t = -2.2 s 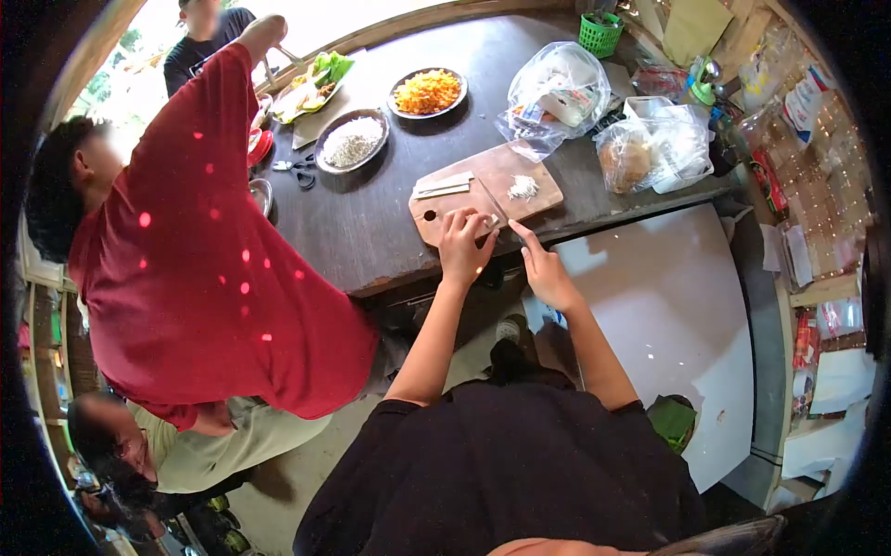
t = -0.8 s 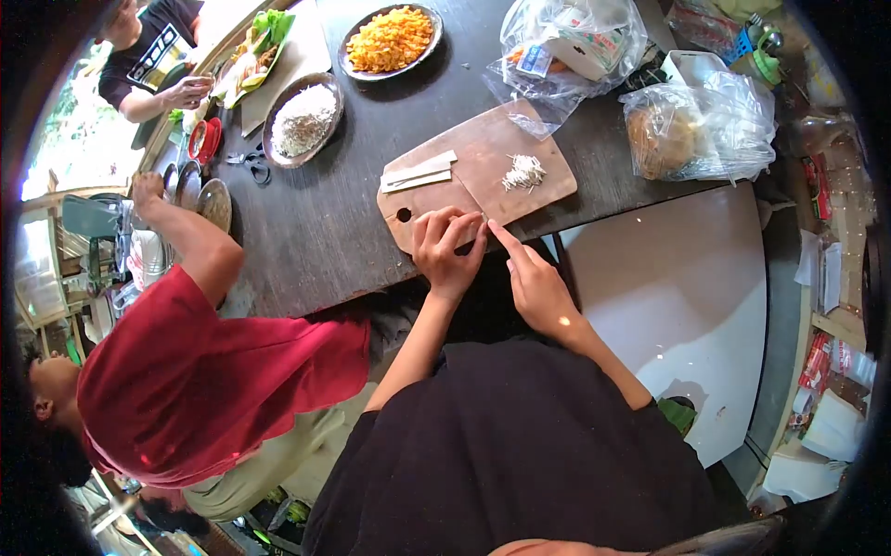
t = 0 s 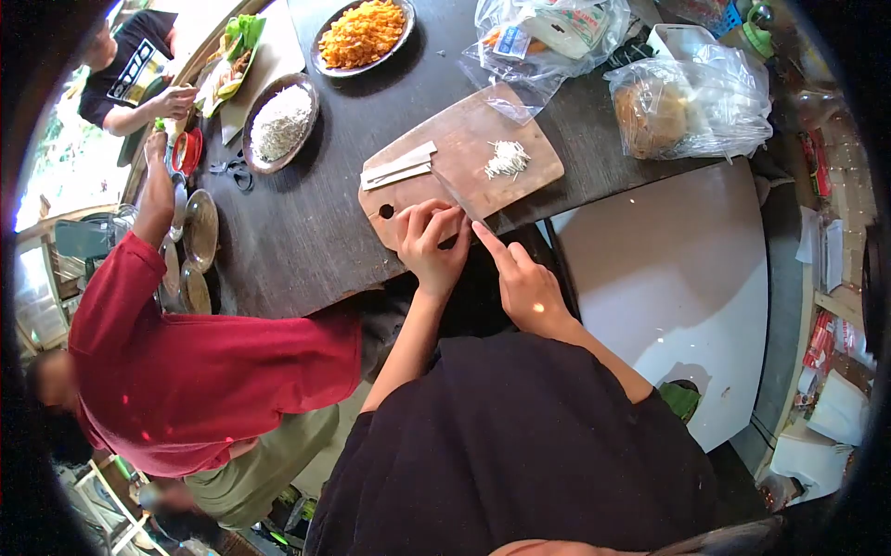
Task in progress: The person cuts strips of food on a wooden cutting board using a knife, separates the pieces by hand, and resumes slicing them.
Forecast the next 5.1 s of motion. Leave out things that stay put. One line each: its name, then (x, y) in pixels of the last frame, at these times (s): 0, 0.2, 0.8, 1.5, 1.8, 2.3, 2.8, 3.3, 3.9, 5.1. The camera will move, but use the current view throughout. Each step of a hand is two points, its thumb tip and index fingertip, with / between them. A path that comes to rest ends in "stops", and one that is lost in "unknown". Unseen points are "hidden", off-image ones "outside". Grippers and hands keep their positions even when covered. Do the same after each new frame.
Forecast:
right hand: (506, 269)/(480, 219) (506, 270)/(480, 222) (505, 259)/(484, 212) (501, 243)/(480, 206) (499, 245)/(480, 206) (496, 257)/(475, 216) unknown

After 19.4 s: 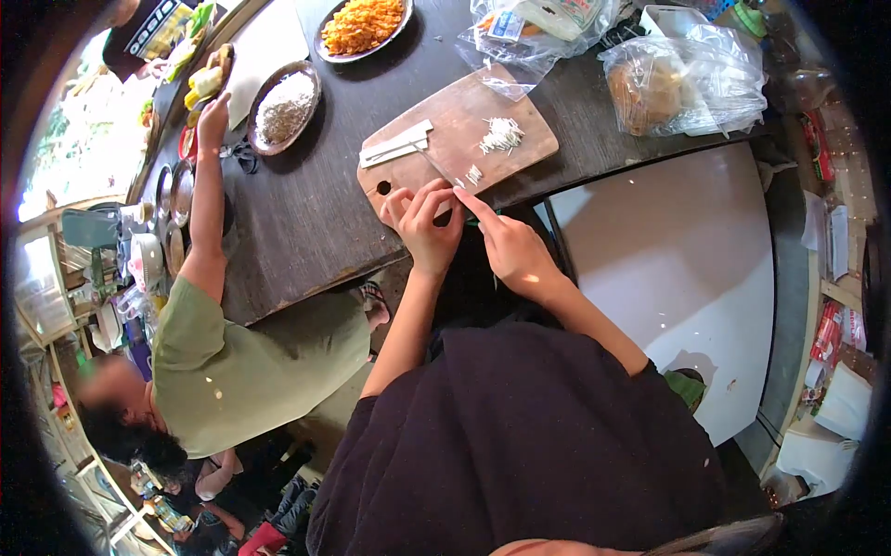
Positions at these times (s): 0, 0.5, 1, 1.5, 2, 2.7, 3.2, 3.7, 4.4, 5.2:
kitchen knife with green handle: (454, 188) (459, 196) (462, 179) (484, 185) (506, 186) (521, 212) (500, 202) (482, 175) (487, 176) (470, 200)
right hand: (484, 228)/(463, 183) (495, 242)/(471, 197) (486, 210)/(466, 169) (505, 229)/(493, 183) (535, 228)/(520, 188) (566, 252)/(537, 222) (535, 233)/(509, 200) (516, 212)/(495, 180) (501, 205)/(514, 181) (480, 216)/(502, 236)

